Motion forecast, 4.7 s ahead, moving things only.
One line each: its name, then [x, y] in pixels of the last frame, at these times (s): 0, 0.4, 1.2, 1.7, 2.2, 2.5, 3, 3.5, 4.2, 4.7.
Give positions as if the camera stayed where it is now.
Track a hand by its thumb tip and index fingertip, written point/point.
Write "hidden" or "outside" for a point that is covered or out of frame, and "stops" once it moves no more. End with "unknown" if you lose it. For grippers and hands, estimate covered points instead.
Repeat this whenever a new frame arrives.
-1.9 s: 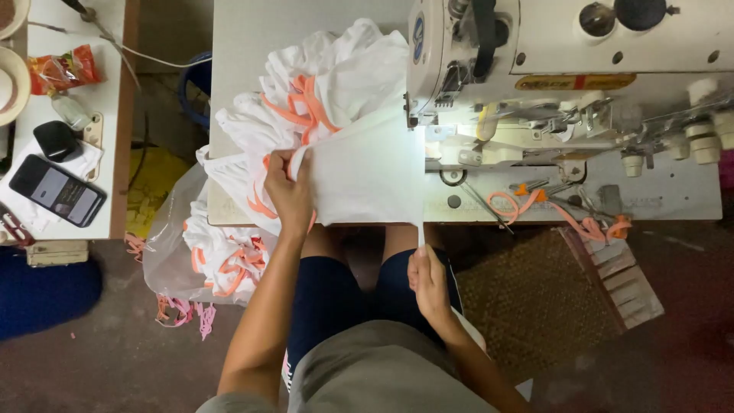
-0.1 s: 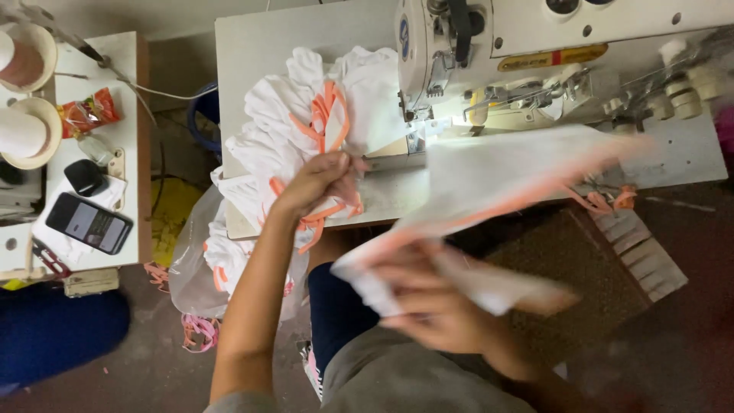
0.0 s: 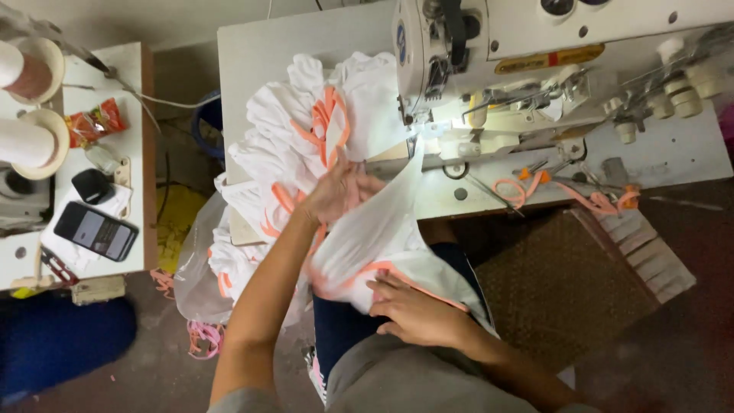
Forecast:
white garment with orange trim: [384, 241] [430, 245] [397, 220] [402, 225] [395, 205] [393, 203] [397, 207] [399, 205] [389, 205] [387, 191]
left hand: [341, 151]/[381, 195] [428, 215]/[417, 213] [355, 141]/[359, 136] [380, 166]/[365, 158] [372, 123]/[356, 123] [374, 126]/[357, 127] [383, 133]/[373, 122] [394, 128]/[379, 129] [391, 115]/[379, 116] [385, 86]/[376, 90]
right hand: [378, 327]/[368, 319] [434, 199]/[436, 191] [434, 186]/[430, 190] [435, 236]/[423, 242] [423, 205]/[421, 222] [425, 207]/[423, 225] [419, 192]/[420, 206] [426, 208]/[416, 224] [422, 196]/[416, 214] [421, 200]/[421, 219]

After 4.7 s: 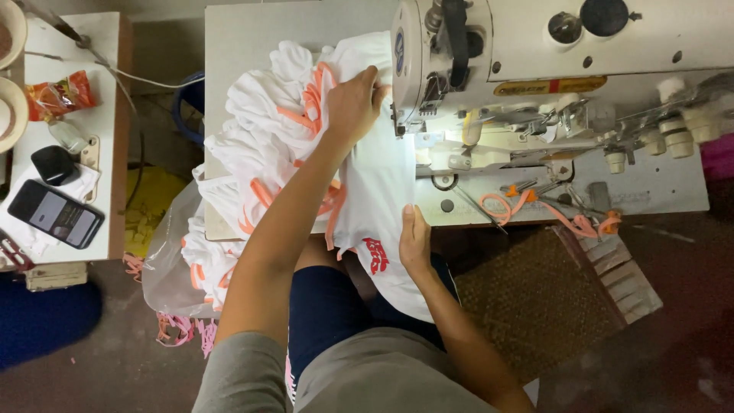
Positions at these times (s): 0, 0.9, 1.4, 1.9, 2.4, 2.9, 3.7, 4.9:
white garment with orange trim: [376, 195] [367, 183] [362, 176] [355, 161] [352, 161] [346, 125] [349, 110] [349, 110]
white garment with orange trim: hidden hidden hidden hidden [476, 345] [475, 312] [473, 273] [397, 231]
left hand: [382, 85]/[372, 88] [323, 173]/[318, 176] [317, 102]/[313, 117] [344, 206]/[327, 191] [291, 179]/[299, 152] [287, 105]/[294, 98] [348, 157]/[336, 151] [367, 200]/[357, 195]
right hand: [410, 208]/[409, 227] [415, 196]/[403, 211] [414, 217]/[402, 227] [411, 173]/[399, 183] [423, 259]/[416, 285] [416, 216]/[406, 241] [492, 291]/[495, 302] [458, 329]/[452, 321]

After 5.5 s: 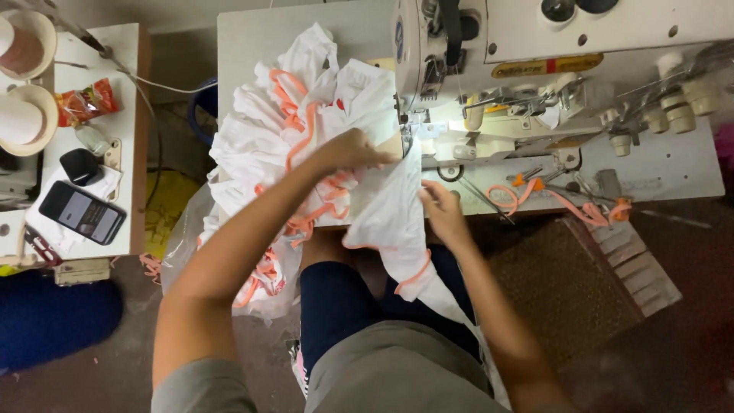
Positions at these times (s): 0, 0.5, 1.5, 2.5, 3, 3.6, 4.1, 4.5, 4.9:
white garment with orange trim: [392, 224] [393, 203] [392, 222] [385, 166] [380, 147] [374, 143] [373, 135] [368, 152] [371, 161]
left hand: [395, 164]/[379, 167] [370, 141]/[372, 149] [377, 152]/[369, 150] [372, 68]/[357, 72] [376, 114]/[336, 87] [344, 141]/[342, 147] [334, 104]/[338, 112] [378, 184]/[368, 175] [358, 180]/[347, 183]
right hand: [420, 191]/[421, 184] [425, 212]/[418, 215] [428, 230]/[416, 233] [421, 194]/[420, 214] [417, 172]/[413, 190] [422, 193]/[411, 210] [419, 179]/[407, 196] [419, 166]/[404, 178] [413, 156]/[417, 184]

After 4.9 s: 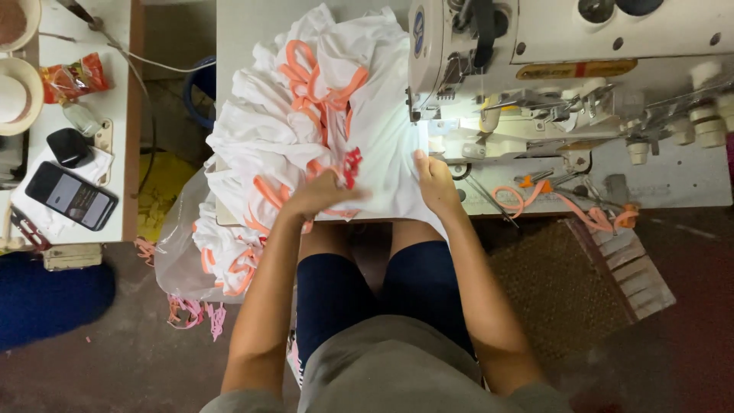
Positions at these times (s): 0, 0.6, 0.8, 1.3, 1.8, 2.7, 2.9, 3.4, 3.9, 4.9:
white garment with orange trim: [376, 155] [371, 133] [363, 112] [357, 80] [327, 98] [338, 91] stops
white garment with orange trim: hidden [493, 302] [493, 302] [493, 302] [473, 274] [406, 235] [399, 236] [401, 230] [404, 219] [389, 176]
left hand: [363, 174]/[350, 176] [306, 115]/[310, 124] [302, 88]/[299, 108] [301, 12]/[286, 46] [306, 86]/[273, 54] [378, 161]/[378, 164] [394, 151]/[384, 146] [390, 153]/[389, 144] [389, 132]/[381, 130] [379, 136]/[349, 120]
right hand: [419, 151]/[422, 180] [427, 183]/[415, 202] [431, 211]/[423, 233] [426, 182]/[411, 197] [483, 265]/[484, 267] [435, 186]/[438, 181] [429, 181]/[428, 181] [442, 229]/[432, 227] [429, 202]/[424, 221] [423, 169]/[417, 189]

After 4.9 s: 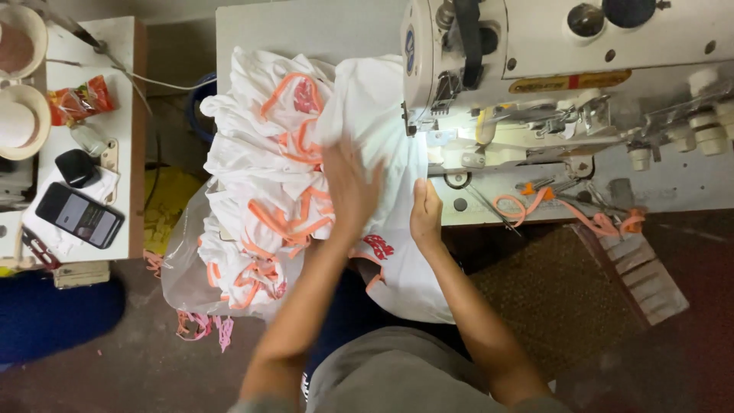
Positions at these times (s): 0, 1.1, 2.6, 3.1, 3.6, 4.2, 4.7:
white garment with orange trim: [388, 189] [372, 165] [361, 113] [352, 102] stops
white garment with orange trim: hidden hidden [510, 326] [495, 251] [416, 246] [403, 245] [397, 232]
left hand: [377, 151]/[346, 136] [345, 65]/[336, 92] [314, 85]/[308, 107] [359, 146]/[366, 149] [378, 182]/[374, 186] [382, 172]/[378, 162] [377, 132]/[365, 132]
right hand: [422, 181]/[417, 201] [420, 193]/[416, 213] [445, 201]/[425, 200] [502, 251]/[502, 253] [442, 228]/[445, 218] [435, 249]/[430, 253] [429, 215]/[425, 237]

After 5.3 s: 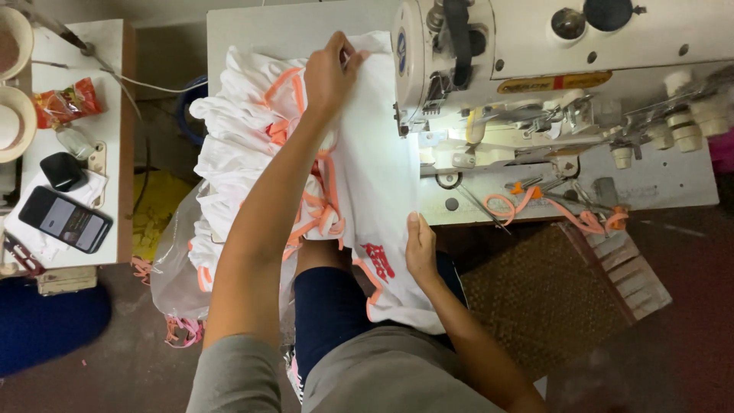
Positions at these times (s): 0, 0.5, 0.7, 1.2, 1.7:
white garment with orange trim: [378, 189] [373, 170] [369, 168] [374, 164] [367, 144]
left hand: [363, 51]/[349, 60] [362, 198]/[341, 180] [341, 176]/[327, 168] [340, 111]/[335, 126] [356, 152]/[312, 130]
right hand: [415, 215]/[415, 236] [414, 176]/[402, 182] [419, 195]/[404, 204] [420, 229]/[405, 234] [411, 185]/[399, 194]

